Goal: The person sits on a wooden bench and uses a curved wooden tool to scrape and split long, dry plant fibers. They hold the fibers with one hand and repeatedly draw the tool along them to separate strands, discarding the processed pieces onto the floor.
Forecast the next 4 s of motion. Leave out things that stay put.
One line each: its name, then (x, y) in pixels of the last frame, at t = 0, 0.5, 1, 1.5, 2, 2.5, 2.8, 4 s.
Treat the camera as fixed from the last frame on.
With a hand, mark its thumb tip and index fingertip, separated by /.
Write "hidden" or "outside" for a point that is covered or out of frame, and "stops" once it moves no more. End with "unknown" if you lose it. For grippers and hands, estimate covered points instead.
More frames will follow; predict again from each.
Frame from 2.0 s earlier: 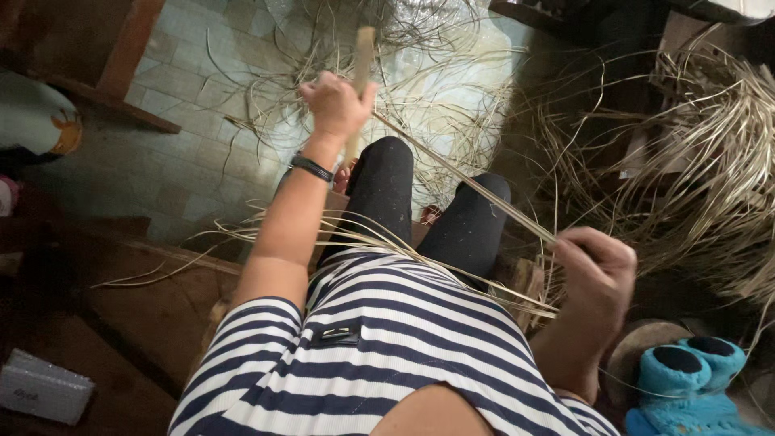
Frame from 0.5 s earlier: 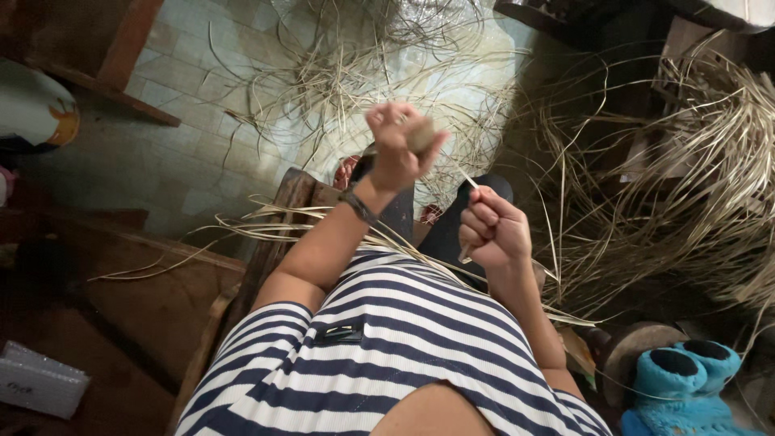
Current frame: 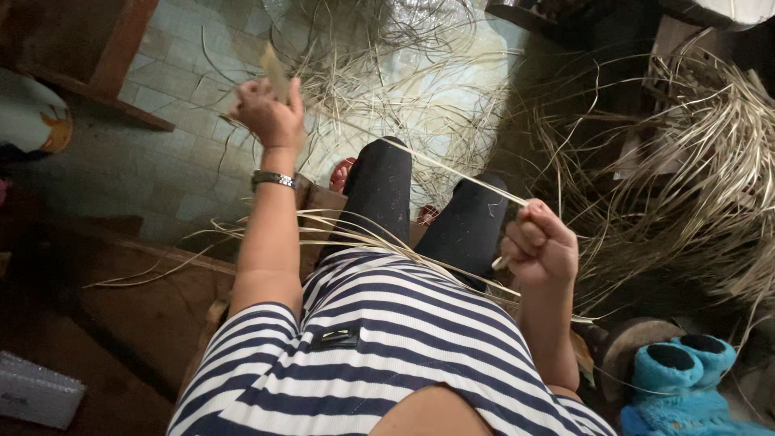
flat bamboo scraping tool: (279, 87) (458, 168) (365, 104) (437, 148) (447, 164) (331, 76) (277, 51) (348, 91)
long dry plant fiber strands: (418, 155) (470, 182) (464, 168) (448, 177) (455, 179) (425, 154) (463, 139) (487, 184)
left hand: (297, 77)/(282, 89) (484, 169)/(454, 175) (383, 94)/(361, 106) (451, 152)/(432, 158) (465, 166)/(439, 167) (344, 64)/(323, 96) (301, 38)/(279, 58) (370, 81)/(349, 91)
right hand: (532, 211)/(526, 215) (470, 204)/(466, 197) (545, 223)/(544, 225) (455, 180)/(459, 155) (450, 188)/(444, 191) (496, 206)/(491, 215) (512, 198)/(505, 205) (507, 201)/(507, 205)

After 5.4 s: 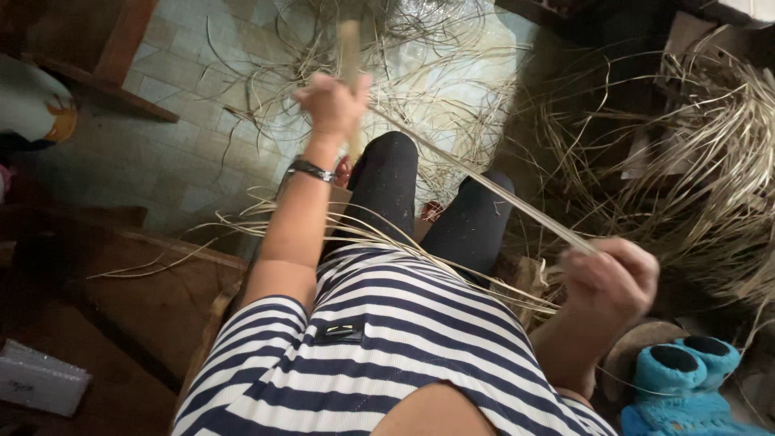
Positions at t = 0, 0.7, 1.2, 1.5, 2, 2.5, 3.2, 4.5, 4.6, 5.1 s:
flat bamboo scraping tool: (351, 91) (421, 165) (450, 187) (407, 118) (271, 84) (416, 136) (341, 92) (158, 157) (152, 158) (98, 180)
long dry plant fiber strands: (478, 178) (480, 156) (480, 189) (491, 173) (536, 176) (475, 132) (436, 175) (411, 164) (404, 158) (387, 185)
left hand: (371, 77)/(351, 97) (459, 173)/(461, 160) (491, 178)/(483, 170) (439, 105)/(420, 117) (290, 67)/(262, 79) (452, 152)/(443, 148) (368, 98)/(342, 94) (156, 133)/(196, 153) (137, 130)/(169, 146) (54, 160)/(99, 164)
right hand: (561, 245)/(573, 255) (501, 179)/(493, 182) (489, 192)/(480, 198) (517, 204)/(513, 207) (645, 227)/(658, 258) (482, 186)/(478, 184) (495, 221)/(491, 225) (539, 220)/(539, 213) (533, 222)/(537, 213) (533, 242)/(564, 228)

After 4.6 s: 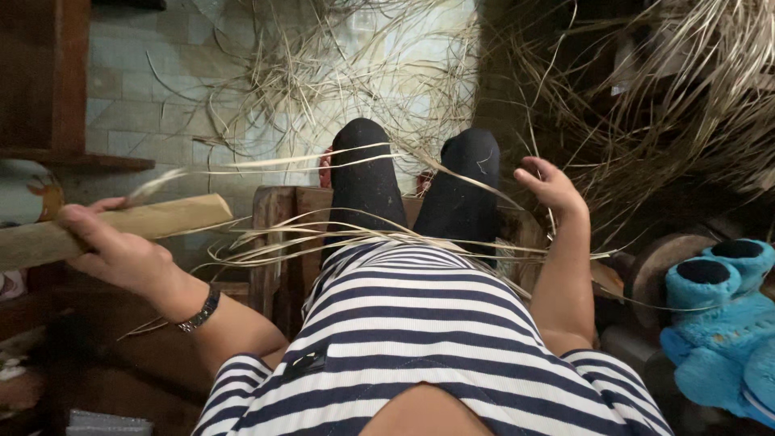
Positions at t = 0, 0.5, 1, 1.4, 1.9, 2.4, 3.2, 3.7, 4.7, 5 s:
flat bamboo scraping tool: (97, 233) (56, 269) (360, 177) (347, 143) (350, 142) (414, 156) (306, 91) (365, 112) (339, 109) (319, 101)
long dry plant fiber strands: (357, 151) (352, 181) (433, 105) (390, 141) (407, 101) (433, 159) (412, 172) (397, 145) (398, 140) (395, 139)
left hand: (68, 213)/(112, 215) (1, 266)/(54, 251) (376, 174)/(398, 193) (341, 109)/(379, 120) (383, 141)/(378, 149) (438, 147)/(411, 156) (317, 68)/(311, 105) (382, 105)/(364, 123) (380, 97)/(376, 117) (357, 81)/(356, 105)
right hand: (517, 172)/(521, 161) (526, 190)/(556, 166) (424, 175)/(408, 158) (416, 169)/(427, 116) (441, 139)/(436, 143) (431, 171)/(441, 183) (503, 175)/(500, 183) (411, 153)/(409, 147) (437, 155)/(423, 157) (432, 175)/(428, 172)

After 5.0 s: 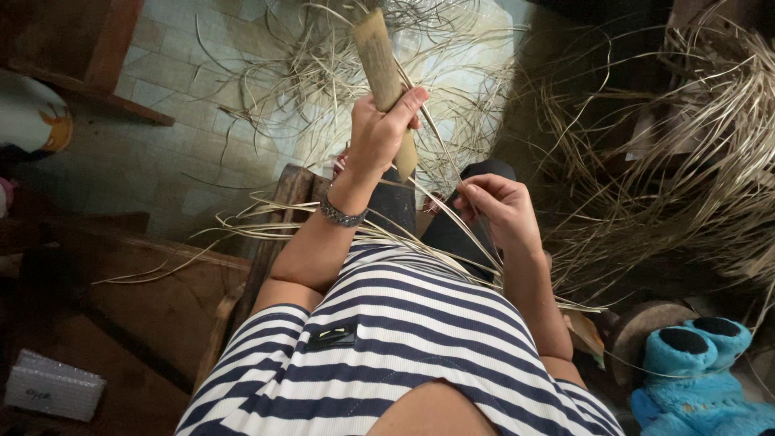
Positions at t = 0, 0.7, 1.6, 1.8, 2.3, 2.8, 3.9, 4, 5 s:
flat bamboo scraping tool: (387, 94) (415, 127) (430, 155) (413, 128) (427, 140) (467, 174) (455, 135) (465, 145) (434, 121)
long dry plant fiber strands: (443, 148) (453, 154) (457, 157) (457, 152) (466, 173) (480, 190) (470, 169) (467, 170) (464, 156)
left hand: (429, 85)/(419, 107) (452, 134)/(444, 146) (474, 157)/(462, 161) (458, 126)/(446, 140) (465, 143)/(452, 159) (494, 177)/(466, 178) (468, 138)/(442, 149) (478, 151)/(453, 157) (459, 123)/(436, 137)
right hand: (466, 189)/(462, 187) (484, 172)/(468, 167) (469, 177)/(464, 176) (495, 170)/(490, 160) (490, 178)/(483, 181) (474, 195)/(482, 209) (472, 173)/(483, 149) (468, 175)/(470, 179) (479, 169)/(478, 174)

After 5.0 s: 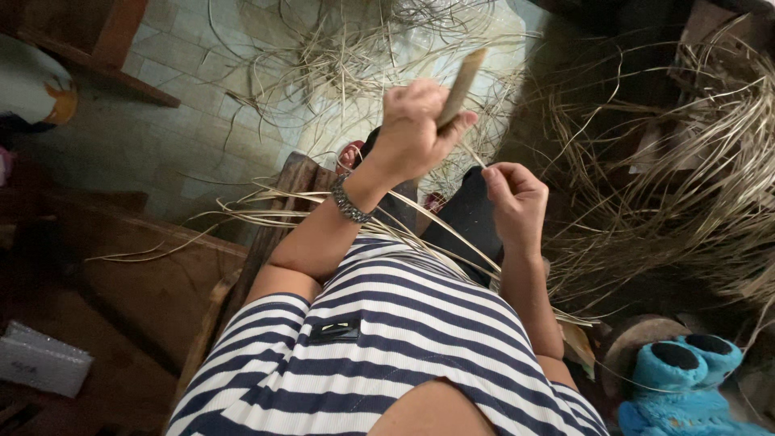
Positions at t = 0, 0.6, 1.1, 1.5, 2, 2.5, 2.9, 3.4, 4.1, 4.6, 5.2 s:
flat bamboo scraping tool: (446, 117) (438, 140) (410, 110) (392, 96) (448, 154) (440, 149) (450, 158) (439, 144) (442, 155) (421, 167) (451, 194)
long dry plant fiber strands: (473, 155) (470, 159) (464, 149) (455, 145) (476, 168) (471, 167) (474, 174) (466, 167) (467, 171) (475, 159) (470, 180)
left hand: (472, 121)/(447, 134) (472, 147)/(461, 161) (451, 108)/(439, 127) (434, 89)/(422, 108) (482, 169)/(473, 163) (472, 156)/(462, 160) (480, 171)/(467, 172) (462, 152)/(453, 163) (470, 168)/(461, 164) (464, 182)/(458, 159) (483, 194)/(471, 188)
right hand: (487, 170)/(485, 174) (503, 166)/(480, 166) (483, 187)/(481, 180) (478, 189)/(474, 184) (478, 177)/(478, 173) (481, 179)/(476, 175) (478, 178)/(477, 178) (468, 186)/(466, 184) (472, 178)/(468, 178) (486, 178)/(481, 180) (477, 195)/(472, 197)

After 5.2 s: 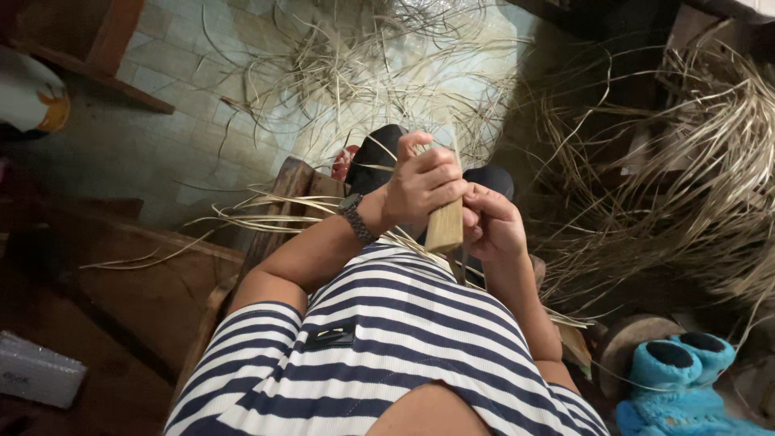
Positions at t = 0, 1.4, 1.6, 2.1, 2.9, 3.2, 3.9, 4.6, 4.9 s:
flat bamboo scraping tool: (444, 196) (450, 165) (452, 179) (455, 188) (455, 205) (454, 214) (437, 166) (422, 156) (414, 152)
long dry plant fiber strands: (463, 182) (481, 144) (480, 154) (490, 145) (505, 140) (528, 132) (459, 157) (445, 149) (438, 148)
left hand: (476, 196)/(464, 190) (476, 186)/(468, 175) (470, 186)/(466, 190) (470, 204)/(459, 207) (473, 211)/(468, 215) (467, 226)/(464, 227) (463, 174)/(454, 176) (460, 161)/(453, 165) (452, 153)/(445, 159)
right hand: (470, 196)/(466, 199) (478, 163)/(479, 160) (466, 165)/(465, 162) (483, 157)/(479, 154) (537, 90)/(536, 86) (589, 48)/(588, 42) (459, 154)/(456, 153) (457, 167)/(445, 174) (454, 170)/(444, 171)

